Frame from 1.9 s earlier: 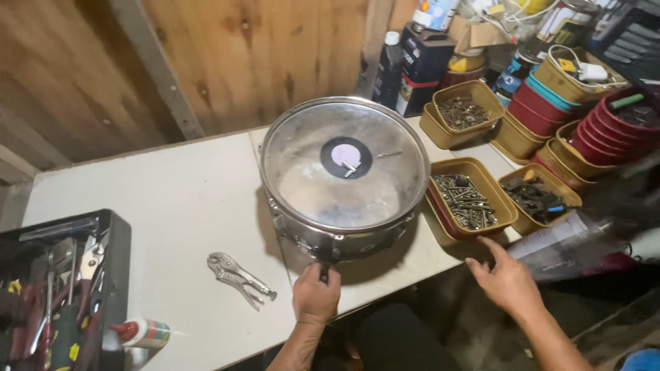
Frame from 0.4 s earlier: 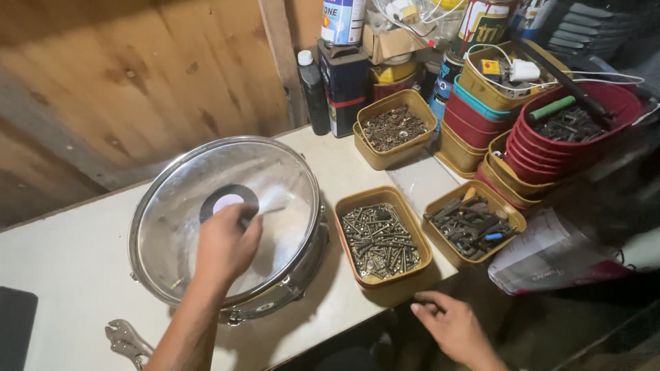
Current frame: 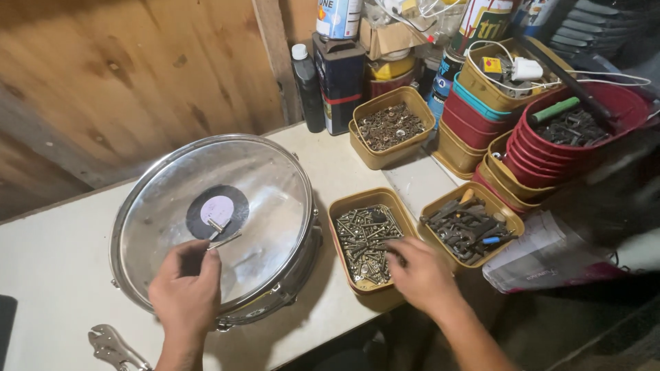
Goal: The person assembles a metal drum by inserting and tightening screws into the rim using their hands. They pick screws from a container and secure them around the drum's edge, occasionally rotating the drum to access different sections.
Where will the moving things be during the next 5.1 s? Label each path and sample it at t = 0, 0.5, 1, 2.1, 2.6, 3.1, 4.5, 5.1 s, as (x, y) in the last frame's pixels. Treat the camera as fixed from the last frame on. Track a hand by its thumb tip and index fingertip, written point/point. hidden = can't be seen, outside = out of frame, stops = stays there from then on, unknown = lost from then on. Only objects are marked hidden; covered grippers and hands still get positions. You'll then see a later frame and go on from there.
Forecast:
long silver screw: (225, 241) (229, 246) (230, 249) (234, 252) (250, 264) hidden hidden (280, 291)
left hand: (210, 252)/(206, 244) (215, 255)/(210, 250) (217, 255)/(212, 253) (220, 257)/(217, 255) (236, 266)/(236, 260) (262, 292)/(248, 296) (264, 301)/(265, 304) (229, 277)/(231, 269)
right hand: (389, 255)/(386, 240) (328, 290)/(350, 265) (320, 308)/(351, 266) (430, 300)/(429, 265) (431, 301)/(438, 273) (425, 309)/(434, 268) (279, 308)/(282, 297) (273, 303)/(284, 297)

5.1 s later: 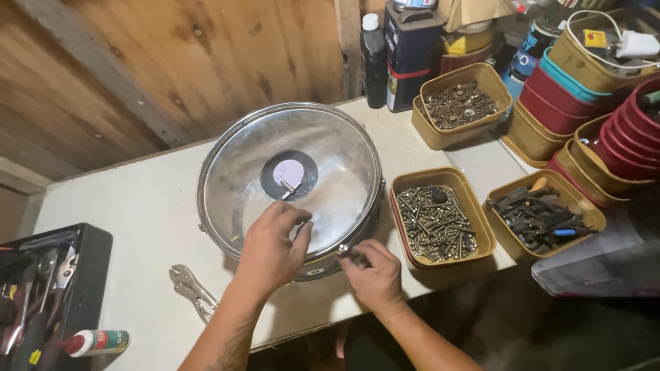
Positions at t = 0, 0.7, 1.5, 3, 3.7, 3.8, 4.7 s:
long silver screw: (343, 249) (345, 248) (343, 248) (306, 224) (260, 261) (261, 261) (269, 259)
left hand: (309, 226)/(310, 219) (325, 260)/(315, 257) (324, 261)/(315, 256) (293, 224)/(291, 222) (241, 267)/(242, 263) (242, 265)/(241, 263) (253, 267)/(253, 267)
right hand: (339, 259)/(349, 254) (339, 257)/(349, 249) (338, 258)/(348, 247) (348, 264)/(356, 253) (341, 295)/(343, 288) (339, 297)/(341, 291) (351, 303)/(354, 291)

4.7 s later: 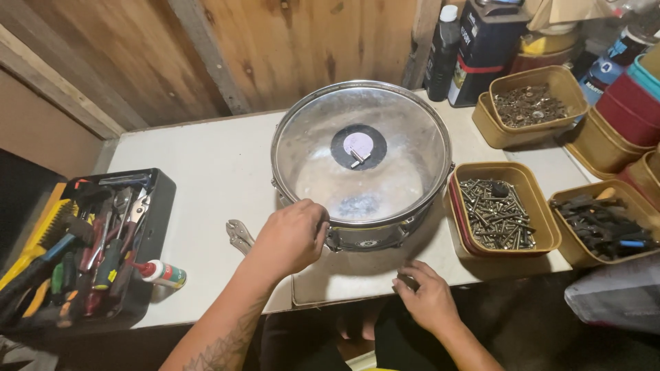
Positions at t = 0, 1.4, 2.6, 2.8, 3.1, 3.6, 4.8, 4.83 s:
chrome metal drum: (361, 162) (361, 162) (352, 167) (351, 170) (357, 169) (363, 183) stops
long silver screw: (329, 226) (342, 222) (386, 231) (386, 231) (386, 231) (386, 231) hidden hidden
long silver screw: (274, 182) (274, 182) (274, 182) (274, 182) (305, 223) (279, 206) (440, 217) (440, 217)
left hand: (323, 225)/(321, 227) (329, 237)/(327, 239) (302, 237)/(295, 222) (299, 252)/(301, 233) (305, 226)/(302, 218) (280, 206)/(279, 201) (445, 217)/(442, 215) (444, 217)/(441, 215)
right hand: (397, 283)/(400, 272) (400, 281)/(401, 275) (416, 243)/(425, 241) (426, 242)/(431, 239) (422, 243)/(429, 236) (417, 243)/(424, 243) (436, 251)/(436, 244) (435, 251)/(435, 244)

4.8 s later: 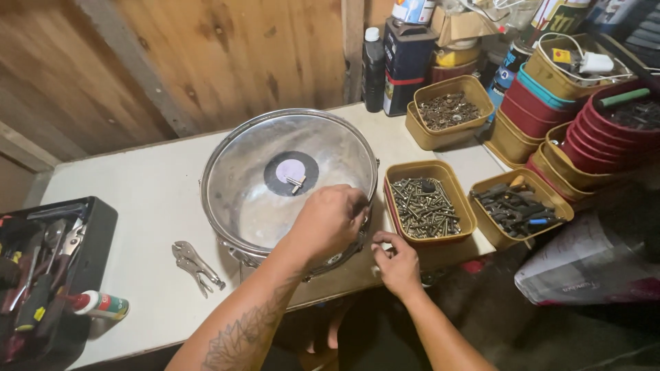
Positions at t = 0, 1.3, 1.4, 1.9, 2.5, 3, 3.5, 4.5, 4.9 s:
left hand: (364, 212)/(364, 210) (363, 210)/(360, 223) (365, 214)/(361, 222) (349, 233)/(345, 227) (348, 243)/(335, 240) (336, 248)/(334, 242) (339, 246)/(336, 243) (269, 239)/(269, 257) (270, 239)/(266, 259)
right hand: (374, 248)/(374, 241) (358, 239)/(362, 230) (363, 239)/(366, 229) (366, 233)/(366, 228) (364, 233)/(370, 220) (365, 233)/(368, 224) (362, 234)/(368, 227) (328, 227)/(334, 244) (328, 230)/(335, 241)

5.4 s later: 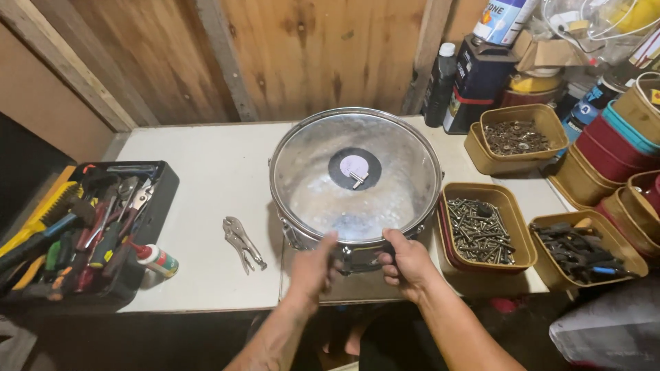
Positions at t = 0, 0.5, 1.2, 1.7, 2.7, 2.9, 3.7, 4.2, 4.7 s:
left hand: (334, 231)/(338, 266) (367, 226)/(376, 257) (374, 236)/(378, 249) (373, 231)/(373, 248) (372, 227)/(375, 241) (371, 227)/(373, 245) (314, 222)/(318, 249) (314, 214)/(303, 233) (313, 212)/(305, 236)
right hand: (383, 230)/(387, 247) (385, 229)/(385, 251) (387, 230)/(394, 251) (410, 247)/(409, 251) (418, 237)/(424, 230) stops

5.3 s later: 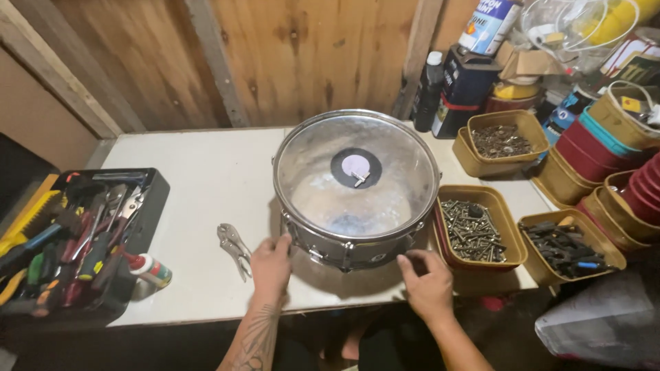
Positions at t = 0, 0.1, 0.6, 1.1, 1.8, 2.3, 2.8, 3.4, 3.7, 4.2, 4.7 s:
left hand: (286, 234)/(293, 244) (284, 240)/(287, 234) (350, 259)/(343, 257) (352, 258)/(341, 258) (346, 262)/(343, 262) (355, 263)/(341, 256) (356, 257)/(344, 255) (291, 232)/(300, 210) (334, 251)/(337, 229) (388, 351)/(392, 326) (346, 334)/(348, 320)
right hand: (402, 258)/(407, 256) (384, 268)/(386, 262) (369, 273)/(369, 260) (378, 280)/(378, 267) (397, 287)/(395, 276) (393, 293)/(390, 283) (398, 298)/(397, 288) (363, 273)/(395, 242) (404, 238)/(424, 208) (421, 221)/(427, 216) (431, 208)/(434, 205)

